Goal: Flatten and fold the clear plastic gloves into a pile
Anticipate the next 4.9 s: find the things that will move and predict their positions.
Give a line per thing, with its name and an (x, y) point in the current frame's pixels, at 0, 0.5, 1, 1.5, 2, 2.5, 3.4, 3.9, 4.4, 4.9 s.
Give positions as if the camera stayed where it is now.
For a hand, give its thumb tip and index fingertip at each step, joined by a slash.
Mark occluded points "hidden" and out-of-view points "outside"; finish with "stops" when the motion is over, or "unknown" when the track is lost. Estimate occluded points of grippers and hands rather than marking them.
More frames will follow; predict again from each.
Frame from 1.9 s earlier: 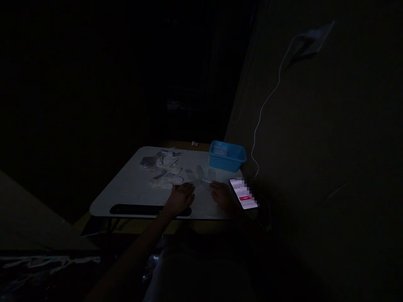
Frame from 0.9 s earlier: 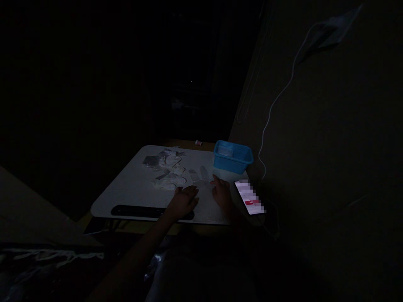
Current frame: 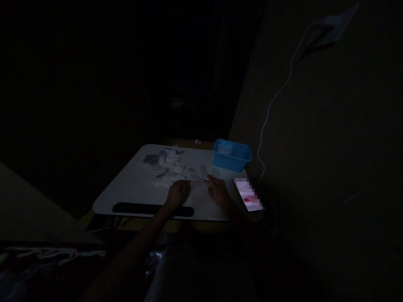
clear plastic glove: (200, 190) (201, 189) (201, 189) (201, 189) (201, 189) (200, 189) (205, 190) (207, 190) (207, 194) (206, 198)
left hand: (188, 184)/(191, 183) (193, 187)/(194, 183) (193, 189)/(193, 183) (190, 189)/(193, 182) (191, 188)/(193, 183) (191, 189)/(193, 183) (192, 185)/(192, 184) (196, 207)/(199, 195) (191, 220)/(197, 216) (191, 223)/(193, 206)
right hand: (209, 189)/(205, 175) (210, 188)/(207, 173) (208, 188)/(208, 174) (210, 188)/(209, 173) (209, 188)/(208, 174) (207, 188)/(207, 174) (220, 183)/(218, 172) (223, 208)/(219, 194) (226, 222)/(220, 216) (226, 218)/(220, 219)

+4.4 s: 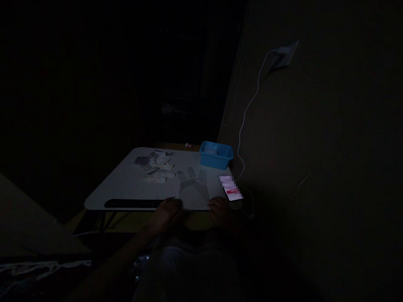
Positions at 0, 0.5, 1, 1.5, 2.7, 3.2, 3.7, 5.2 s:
left hand: (179, 212)/(185, 208) (179, 213)/(181, 199) (177, 203)/(183, 200) (179, 199)/(182, 201) (179, 190)/(181, 192) (179, 190)/(180, 189) (178, 190)/(180, 184) (179, 192)/(184, 188)
right hand: (210, 212)/(205, 207) (209, 207)/(205, 208) (208, 208)/(205, 205) (207, 199)/(204, 201) (204, 190)/(204, 185) (206, 192)/(205, 185) (206, 186)/(206, 180) (208, 183)/(206, 179)

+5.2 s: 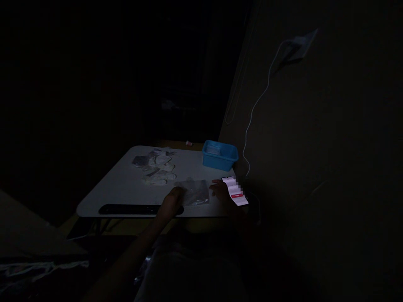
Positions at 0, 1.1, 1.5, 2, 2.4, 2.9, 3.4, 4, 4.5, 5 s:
left hand: (181, 195)/(186, 191) (193, 210)/(189, 196) (186, 207)/(179, 193) (201, 214)/(196, 200) (189, 210)/(186, 200) (198, 211)/(196, 196) (204, 221)/(203, 202) (204, 222)/(202, 203) (178, 203)/(174, 192) (191, 196)/(188, 185)
right hand: (212, 186)/(210, 181) (201, 210)/(204, 198) (202, 211)/(204, 198) (202, 211)/(205, 197) (202, 211)/(204, 197) (202, 203)/(199, 192) (205, 192)/(203, 184) (199, 198)/(200, 188) stops

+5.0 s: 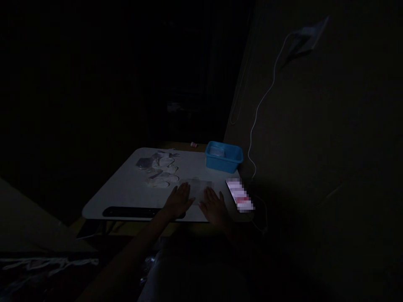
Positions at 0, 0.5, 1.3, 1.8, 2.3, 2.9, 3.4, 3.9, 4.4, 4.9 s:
left hand: (193, 199)/(190, 188) (197, 195)/(197, 186) (196, 195)/(192, 183) (196, 195)/(191, 183) (191, 190)/(187, 181) (198, 196)/(199, 186) (199, 196)/(196, 184) (199, 197)/(197, 183) (187, 192)/(190, 186) (188, 196)/(188, 186)
right hand: (200, 203)/(202, 191) (200, 203)/(202, 191) (198, 194)/(197, 185) (201, 195)/(202, 186) (200, 196)/(203, 185) (200, 195)/(204, 185) (201, 195)/(205, 185) (202, 194)/(206, 185) (203, 194)/(206, 185) (206, 193)/(209, 184)

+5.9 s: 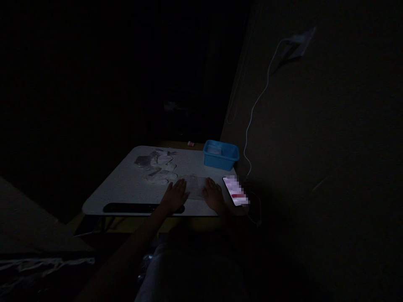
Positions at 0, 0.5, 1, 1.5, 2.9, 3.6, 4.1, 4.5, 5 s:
clear plastic glove: (195, 187) (194, 187) (195, 186) (195, 186) (194, 197) (201, 185) (199, 195) (196, 195) (200, 195)
left hand: (187, 193)/(187, 183) (184, 185)/(185, 180) (188, 187)/(187, 179) (188, 187)/(187, 179) (202, 214)/(206, 209) (191, 170)/(193, 174) (192, 193)/(194, 184) stops
right hand: (204, 188)/(205, 180) (201, 187)/(204, 179) (202, 187)/(204, 179) (202, 187)/(203, 179) (215, 180)/(215, 174) (210, 180)/(207, 181) (208, 188)/(205, 179) (193, 194)/(195, 185) (208, 190)/(207, 183)

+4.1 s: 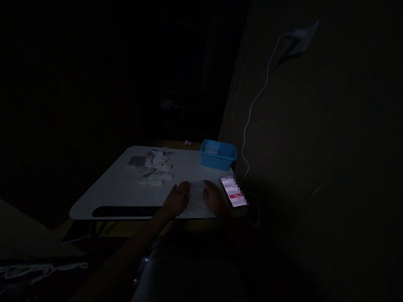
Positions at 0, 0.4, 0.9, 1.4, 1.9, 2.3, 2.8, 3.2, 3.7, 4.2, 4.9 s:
right hand: (205, 189)/(202, 180) (190, 196)/(192, 186) (205, 191)/(204, 184) (192, 194)/(191, 185) (205, 187)/(206, 180) (192, 202)/(191, 191) (205, 196)/(208, 186) (193, 211)/(196, 196) (202, 204)/(207, 191) (202, 200)/(206, 190) (197, 186)/(199, 179)

